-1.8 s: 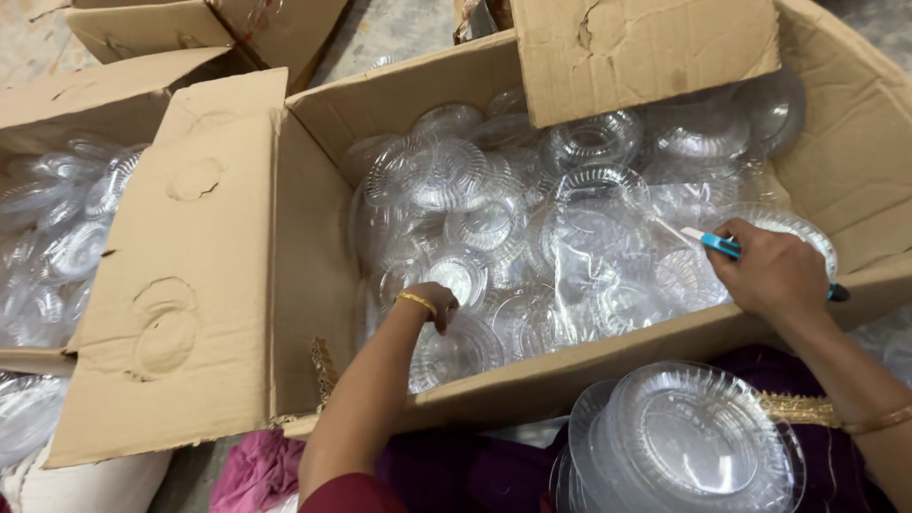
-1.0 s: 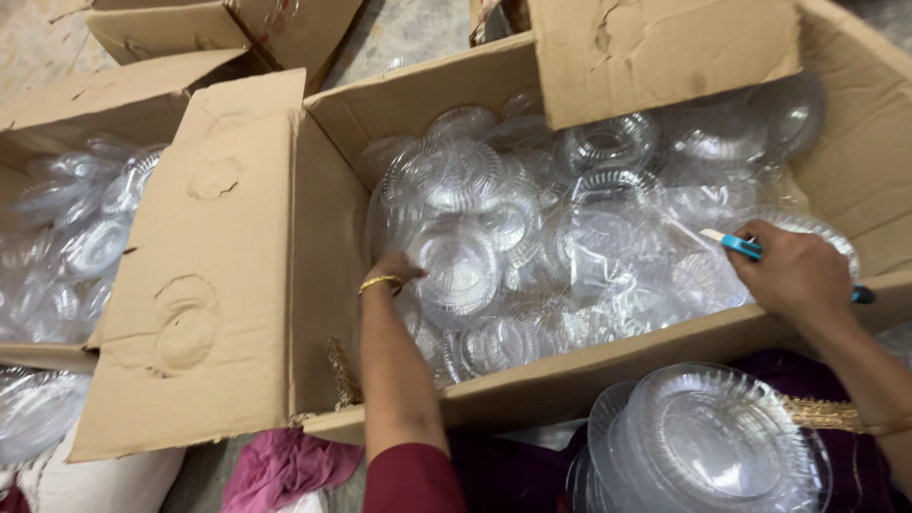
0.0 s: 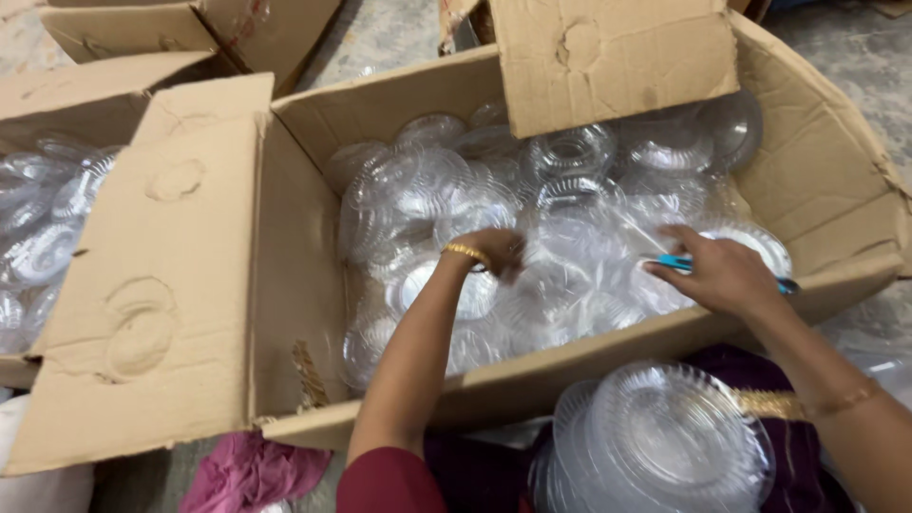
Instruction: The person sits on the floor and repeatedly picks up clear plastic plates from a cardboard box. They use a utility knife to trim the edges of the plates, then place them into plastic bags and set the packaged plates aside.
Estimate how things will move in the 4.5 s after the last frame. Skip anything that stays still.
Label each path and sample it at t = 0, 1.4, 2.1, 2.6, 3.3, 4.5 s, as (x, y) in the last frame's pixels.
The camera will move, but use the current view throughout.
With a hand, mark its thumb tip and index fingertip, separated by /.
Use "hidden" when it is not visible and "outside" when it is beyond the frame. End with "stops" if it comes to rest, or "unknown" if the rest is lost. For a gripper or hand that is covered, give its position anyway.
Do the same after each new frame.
blue utility knife: (720, 274) (716, 224) (819, 282) (762, 377) (810, 434) outside
clear plastic plate: (559, 256) (633, 212) (806, 192) (670, 369) (711, 387) hidden
clear plastic plate: hidden hidden (531, 322) (531, 397) outside outside
left hand: (524, 271)/(516, 263) (507, 251)/(507, 246) (434, 326)/(439, 304) (426, 421)/(426, 393) outside (582, 481)/(578, 472)
right hand: (650, 269)/(665, 235) (674, 218)/(670, 200) (840, 219)/(824, 215) (720, 357)/(703, 353) (777, 386)/(748, 374) outside

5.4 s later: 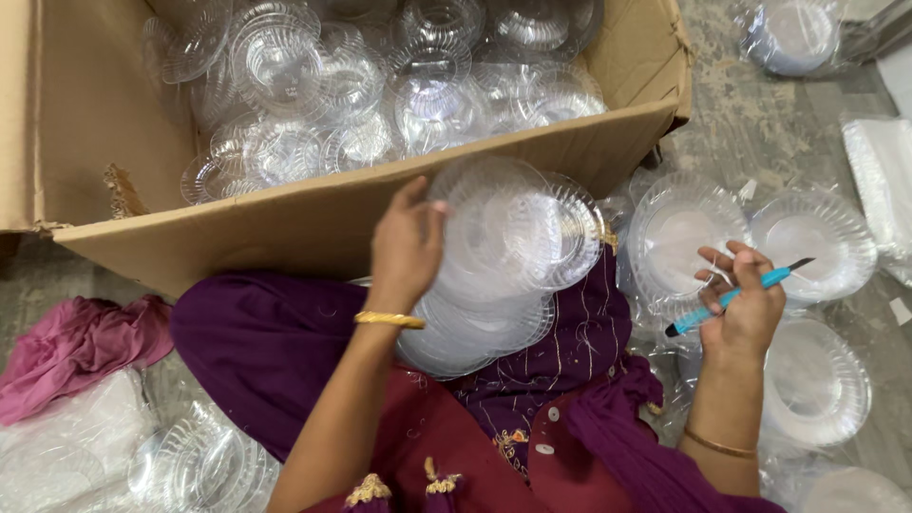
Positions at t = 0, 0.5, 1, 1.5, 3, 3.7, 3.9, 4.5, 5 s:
blue utility knife: (737, 296) (750, 307) (757, 305) (647, 200) (603, 234) (576, 379) (564, 379) (574, 412) (564, 398)
clear plastic plate: (489, 232) (409, 225) (469, 260) (259, 443) (196, 471) stops
clear plastic plate: hidden hidden hidden hidden (434, 291) (480, 466) (479, 469) (466, 486) (458, 479)
left hand: (440, 201)/(443, 207) (326, 183)/(363, 190) (427, 226)/(406, 177) (193, 397)/(208, 362) (369, 214)/(376, 209) (516, 366)/(500, 397) (514, 368)/(498, 399) (490, 382)/(485, 406) (472, 371)/(466, 404)
right hand: (745, 252)/(734, 246) (760, 261)/(749, 256) (766, 253)/(754, 247) (613, 187)/(618, 190) (581, 232)/(590, 220) (620, 491)/(578, 395) (616, 490)/(551, 391) (608, 498)/(564, 418) outside/(561, 411)

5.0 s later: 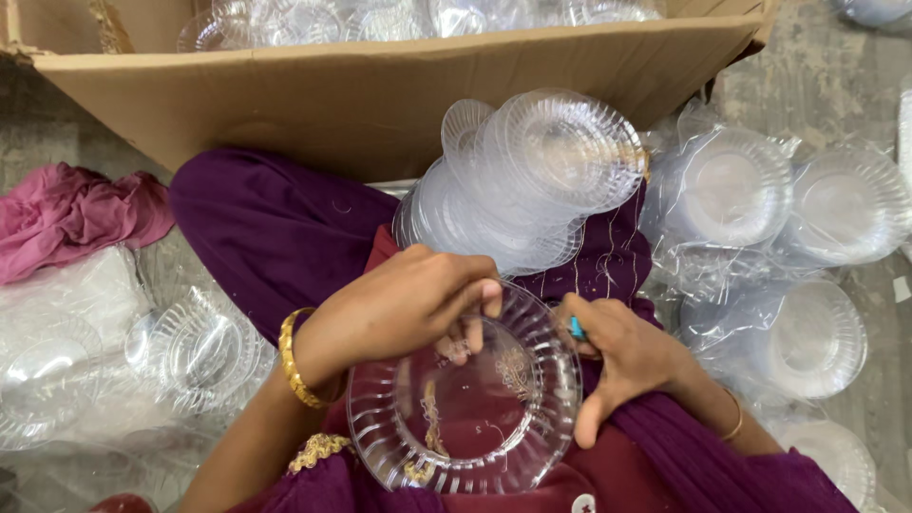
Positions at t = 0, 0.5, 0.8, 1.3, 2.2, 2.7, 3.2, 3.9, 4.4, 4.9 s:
blue utility knife: (576, 328) (568, 347) (565, 354) (561, 378) (642, 194) (321, 328) (251, 368) stops
tall stack of clear plastic plates: (516, 188) (516, 188) (516, 188) (516, 188) (514, 201) (480, 198) stops
clear plastic plate: (465, 388) (461, 398) (457, 400) (443, 402) (555, 163) hidden hidden hidden hidden hidden
small bunch of clear plastic plates: hidden hidden hidden hidden hidden (250, 325) (241, 302) (308, 241) (347, 230) (285, 232)
left hand: (499, 284)/(485, 317) (487, 293)/(474, 322) (484, 296)/(471, 325) (455, 297)/(451, 324) (474, 140)/(465, 89) (233, 350)/(175, 315) (234, 341)/(259, 303) (171, 309)/(159, 296) (200, 273)/(161, 256) (138, 307)/(134, 295)
right hand: (591, 444)/(569, 340) (592, 453)/(560, 335) (589, 447)/(566, 356) (559, 427)/(561, 378) (627, 157)/(618, 171) (441, 279)/(414, 252) (318, 230)/(307, 209) (327, 209)/(312, 191) (354, 195)/(348, 163) (310, 205)/(304, 186)

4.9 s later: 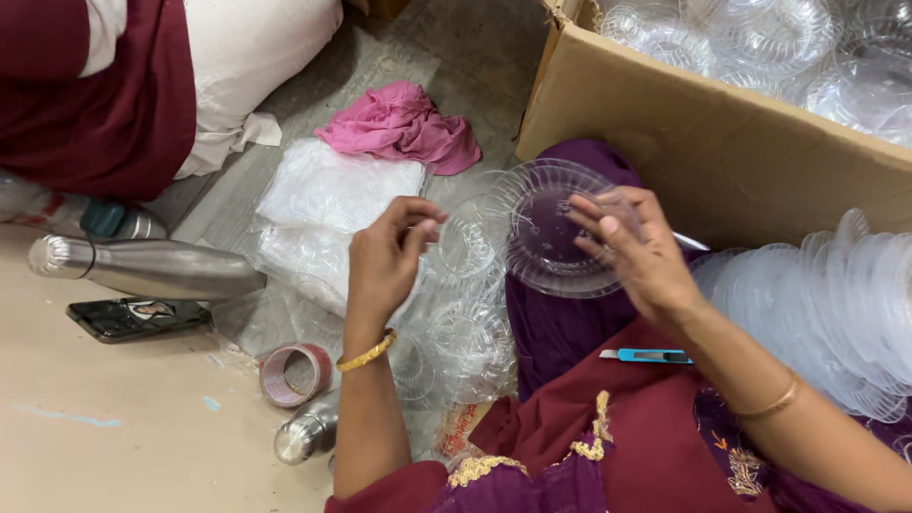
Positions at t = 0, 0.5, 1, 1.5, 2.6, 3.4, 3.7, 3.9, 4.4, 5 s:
small bunch of clear plastic plates: (567, 231) (574, 250) (567, 241) (611, 269) (607, 279) (612, 314) (627, 288) (628, 278) (626, 302) (612, 294)
small steel bottle: (314, 427) (314, 427) (314, 427) (314, 427) (314, 427) (314, 427) (314, 427) (273, 401) (304, 411) (304, 411)
left hand: (426, 225)/(429, 214) (430, 219)/(391, 196) (455, 217)/(463, 211) (482, 339)/(479, 293) (419, 308)/(421, 303) (540, 296)/(544, 268) (301, 273)/(304, 257) (384, 240)/(377, 233) (420, 321)/(391, 326) (538, 251)/(548, 235)
right hand: (611, 222)/(609, 202) (611, 231)/(607, 216) (611, 224)/(609, 209) (648, 237)/(648, 225) (643, 252)/(640, 235) (648, 283)/(640, 247) (671, 269)/(672, 220) (675, 257)/(672, 217) (657, 277)/(652, 237) (660, 260)/(649, 238)

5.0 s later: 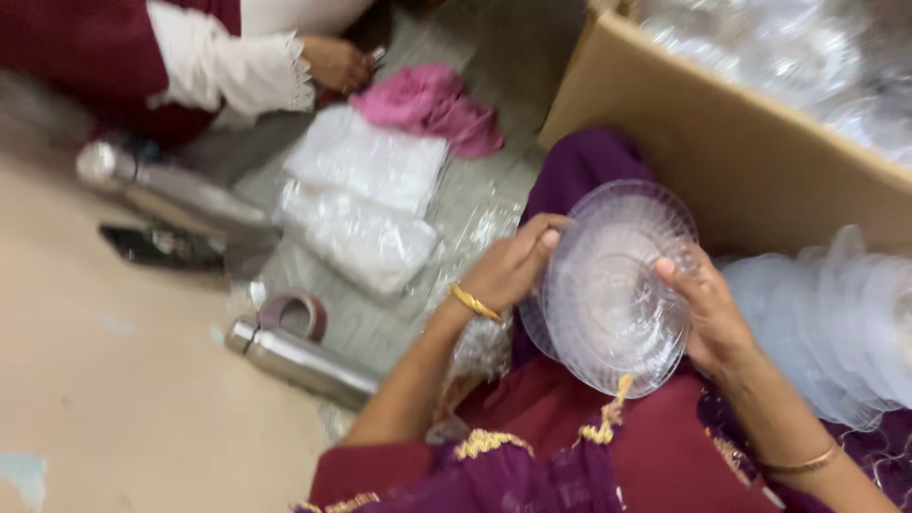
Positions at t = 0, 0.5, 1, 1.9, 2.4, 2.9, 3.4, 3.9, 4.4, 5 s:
tall stack of clear plastic plates: (826, 325) (826, 325) (826, 325) (826, 325) (826, 325) (826, 325) (726, 318) (736, 364) (873, 363) (873, 363)
small bunch of clear plastic plates: (613, 289) (657, 291) (699, 219) hidden hidden hidden hidden hidden hidden hidden
few nested clear plastic plates: hidden hidden hidden hidden hidden hidden hidden hidden (841, 376) (637, 270)
left hand: (547, 236)/(558, 226) (612, 287)/(588, 220) (628, 189)/(628, 138) (671, 160)/(654, 167) (673, 100)/(655, 116) (686, 62)/(680, 74) (703, 234)/(686, 245) (715, 264)/(719, 275) (758, 227)/(767, 224) (613, 211)/(629, 192)
right hand: (664, 263)/(656, 243) (701, 280)/(720, 220) (743, 238)/(815, 163) outside (874, 165)/(848, 151) outside (814, 327)/(848, 310) (781, 364)/(850, 335) outside (810, 362)/(867, 334)

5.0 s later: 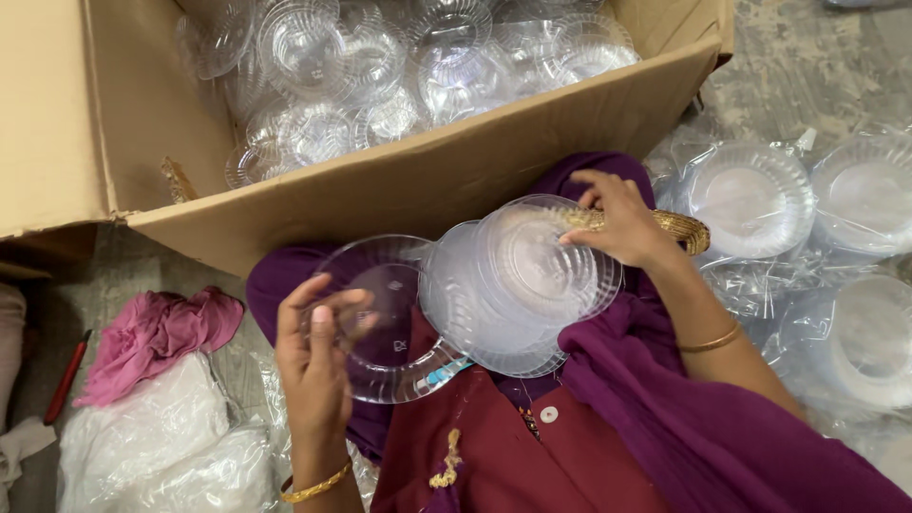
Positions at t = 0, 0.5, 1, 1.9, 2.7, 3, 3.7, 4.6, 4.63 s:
few nested clear plastic plates: (388, 319) (427, 323) (428, 324) (473, 359) (478, 363) (456, 374) (491, 358) (474, 364) (474, 362)
left hand: (322, 307)/(325, 278) (365, 302)/(365, 262) (351, 295)/(364, 260) (429, 307)/(446, 280) (434, 321)/(439, 286) (416, 313)/(439, 288) (452, 311)/(464, 278) (438, 322)/(461, 272) (438, 313)/(462, 271)
right hand: (568, 238)/(575, 191) (629, 220)/(623, 222) (674, 198)/(669, 193) (571, 226)/(583, 199) (571, 214)/(576, 184) (620, 182)/(621, 171) (563, 200)/(571, 166) (612, 179)/(621, 159) (630, 170)/(638, 153)

